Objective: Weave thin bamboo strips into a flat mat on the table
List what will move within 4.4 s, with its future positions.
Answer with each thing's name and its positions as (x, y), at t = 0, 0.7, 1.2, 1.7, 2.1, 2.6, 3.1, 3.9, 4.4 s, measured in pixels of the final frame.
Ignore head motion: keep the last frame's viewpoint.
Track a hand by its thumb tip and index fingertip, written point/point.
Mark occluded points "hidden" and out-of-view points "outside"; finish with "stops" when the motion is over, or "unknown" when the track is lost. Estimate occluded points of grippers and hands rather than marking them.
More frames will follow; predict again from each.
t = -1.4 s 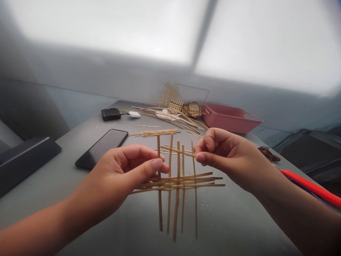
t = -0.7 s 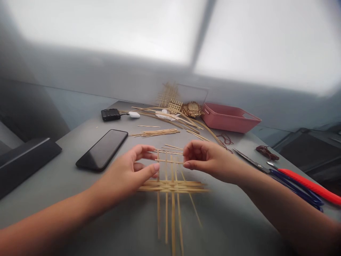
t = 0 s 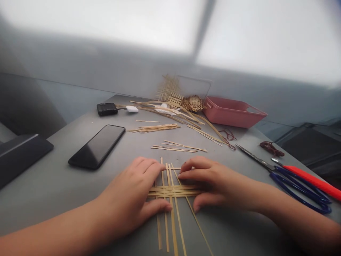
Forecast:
thin bamboo strip: (172, 169) (173, 168) (175, 168) (173, 172) (172, 181) hidden hidden hidden hidden
left hand: (167, 204)/(166, 172) (168, 204)/(167, 169) (168, 204)/(167, 171) (169, 205)/(168, 175) (169, 205)/(168, 184) (168, 207)/(165, 196) (163, 206)/(165, 198) (159, 208)/(165, 193) (157, 201)/(163, 194)
right hand: (193, 215)/(178, 183) (181, 208)/(177, 167) (193, 164)/(197, 170) (176, 194)/(176, 175) (173, 198)/(178, 185) (174, 196)/(180, 191) (176, 197)/(181, 191) (180, 203)/(179, 187) (186, 198)/(178, 188)

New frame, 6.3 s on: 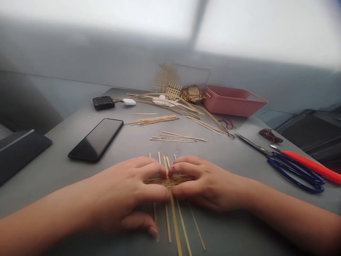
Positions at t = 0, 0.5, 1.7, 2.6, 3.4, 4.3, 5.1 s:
woven bamboo strip mat: (169, 183) (168, 184) (168, 184) (168, 184) (170, 174) (169, 167) (173, 169)
left hand: (159, 235)/(170, 206) (158, 240)/(160, 210) (158, 241)/(155, 209) (158, 236)/(157, 208) (167, 206)/(165, 185) (160, 180)/(168, 186) (162, 176)/(165, 180)
right hand: (182, 195)/(170, 197) (181, 196)/(172, 200) (181, 196)/(173, 199) (186, 193)/(176, 185) (184, 198)/(187, 196) (185, 186)/(188, 191) (189, 183)/(190, 185)

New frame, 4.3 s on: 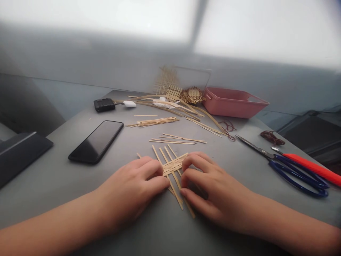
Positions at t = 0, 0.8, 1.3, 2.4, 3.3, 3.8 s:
woven bamboo strip mat: (167, 169) (172, 171) (170, 192) (166, 188) stops
left hand: (159, 183)/(167, 189) (160, 179)/(163, 183) (167, 189)/(169, 190) (160, 227)/(175, 217) (163, 228)/(177, 215) (164, 234)/(174, 219)
right hand: (184, 189)/(187, 195) (188, 186)/(188, 189) (190, 190)/(188, 195) (191, 183)/(186, 189) (187, 187)/(183, 198) (178, 185)/(181, 191)

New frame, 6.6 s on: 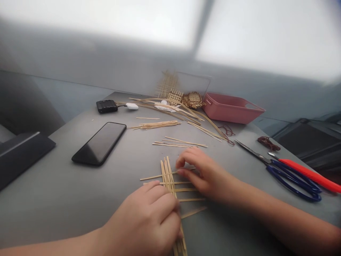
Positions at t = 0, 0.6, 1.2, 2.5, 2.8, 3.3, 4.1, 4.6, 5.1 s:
right hand: (180, 171)/(180, 176) (180, 170)/(179, 178) (177, 180)/(175, 179) (187, 207)/(192, 215) (185, 206)/(190, 211) (187, 204)/(185, 202) (183, 180)/(175, 173) (178, 169)/(175, 175) (179, 178)/(176, 177)

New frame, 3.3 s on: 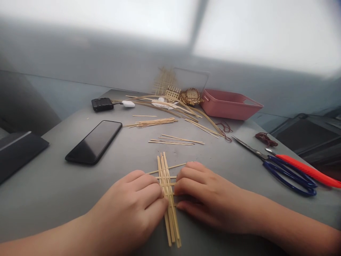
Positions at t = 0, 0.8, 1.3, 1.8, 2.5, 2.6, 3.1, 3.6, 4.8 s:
woven bamboo strip mat: (167, 191) (168, 190) (168, 189) (168, 190) (167, 189) (167, 189) (168, 189) (168, 188) (174, 194)
left hand: (164, 202)/(173, 205) (158, 201)/(173, 206) (157, 196)/(166, 171) (157, 198)/(165, 178) (158, 202)/(166, 182) (158, 202)/(166, 182) (158, 201)/(166, 181) (158, 201)/(168, 171) (150, 166)/(156, 158)
right hand: (180, 201)/(178, 199) (177, 177)/(169, 171) (173, 166)/(170, 173) (174, 175)/(170, 175) (181, 206)/(178, 208) (181, 205)/(178, 207) (182, 206)/(176, 205) (178, 211)/(169, 172) (178, 166)/(177, 177)

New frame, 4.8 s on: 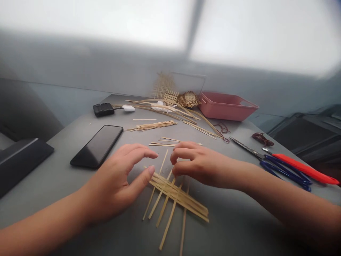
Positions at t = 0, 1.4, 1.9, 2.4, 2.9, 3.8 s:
woven bamboo strip mat: (175, 193) (166, 185) stops
left hand: (151, 168)/(157, 160) (155, 183)/(157, 193) (154, 185)/(158, 189) (152, 192)/(152, 185) (151, 192)/(159, 178) (150, 192)/(159, 185)
right hand: (178, 168)/(177, 178) (176, 185)/(180, 192) (178, 190)/(177, 189) (182, 197)/(173, 178) (181, 195)/(175, 177) (184, 195)/(177, 179)

